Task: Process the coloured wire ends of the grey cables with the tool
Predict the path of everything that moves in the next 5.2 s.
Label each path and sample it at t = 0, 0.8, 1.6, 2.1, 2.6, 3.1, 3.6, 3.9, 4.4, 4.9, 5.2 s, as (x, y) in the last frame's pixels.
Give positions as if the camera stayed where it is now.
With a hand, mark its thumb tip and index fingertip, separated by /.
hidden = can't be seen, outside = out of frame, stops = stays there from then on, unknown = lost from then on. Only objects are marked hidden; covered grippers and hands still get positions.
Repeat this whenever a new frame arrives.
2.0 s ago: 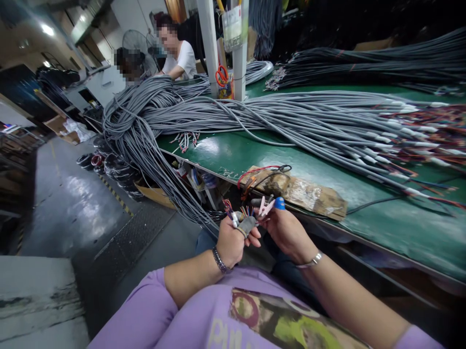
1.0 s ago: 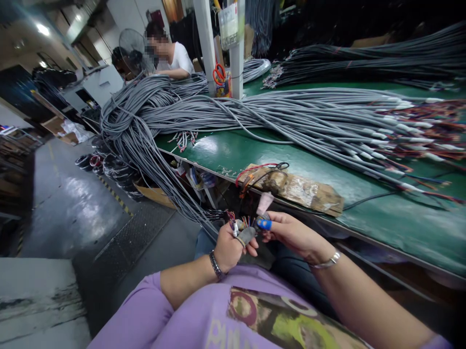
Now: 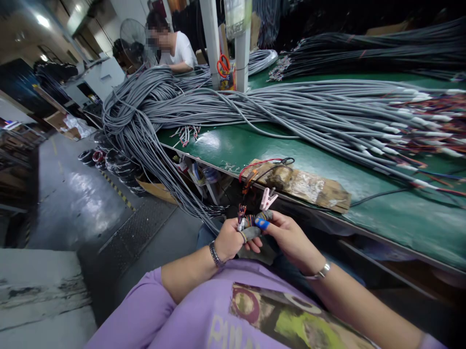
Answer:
bunch of grey cables with coloured wire ends: (242, 221) (244, 224) (238, 212) (243, 211) (236, 216) (233, 218) (241, 213) (243, 213) (230, 215) (246, 232) (262, 248)
left hand: (262, 228)/(259, 236) (265, 234)/(260, 240) (262, 215)/(259, 223) (267, 214)/(262, 221) (258, 217)/(255, 228) (257, 224)/(257, 222) (263, 217)/(262, 216) (266, 219)/(263, 217) (247, 216)/(250, 220) (264, 231)/(269, 232) (275, 255)/(279, 246)
right hand: (257, 221)/(259, 225) (257, 219)/(259, 223) (276, 196)/(266, 209) (277, 188)/(264, 200) (272, 213)/(263, 217) (271, 205)/(265, 215) (277, 189)/(258, 197) (277, 189)/(259, 199) (282, 199)/(275, 210) (272, 223)/(268, 222) (273, 254)/(266, 239)

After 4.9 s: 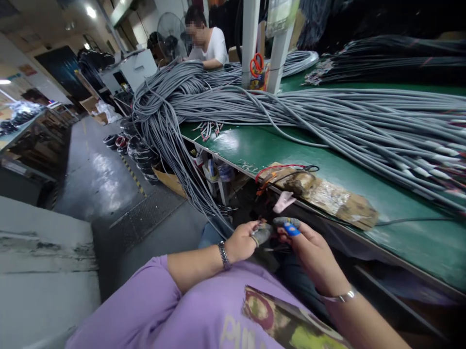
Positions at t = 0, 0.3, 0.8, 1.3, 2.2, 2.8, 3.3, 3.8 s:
bunch of grey cables with coloured wire ends: (256, 230) (270, 247) (249, 238) (234, 224) (284, 252) (269, 235) (260, 222) (184, 209)
single grey cable with coloured wire ends: hidden hidden (282, 250) (295, 241) hidden hidden (283, 246) (333, 241)
left hand: (275, 231)/(279, 235) (282, 257)/(288, 250) (272, 242)/(280, 235) (252, 223)/(257, 224) (287, 274)/(296, 257) (266, 252)/(279, 239) (274, 250)/(266, 224) (197, 215)/(197, 208)
right hand: (285, 225)/(280, 224) (282, 254)/(276, 239) (285, 252)/(283, 251) (302, 242)/(298, 239) (293, 251)/(286, 244) (270, 248)/(271, 250) (281, 247)/(282, 244) (338, 235)/(339, 238)

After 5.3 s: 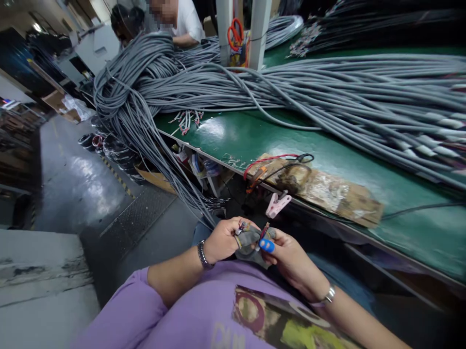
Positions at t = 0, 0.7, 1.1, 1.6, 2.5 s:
bunch of grey cables with coloured wire ends: (240, 229) (247, 234) (249, 238) (244, 228) (237, 223)
left hand: (265, 240)/(262, 238) (270, 246)/(262, 246) (278, 254)/(267, 253) (271, 241)/(259, 243) (263, 235)/(251, 234)
right hand: (259, 242)/(261, 243) (264, 258)/(266, 255) (270, 245)/(267, 246) (280, 231)/(273, 231) (274, 233)/(270, 237)

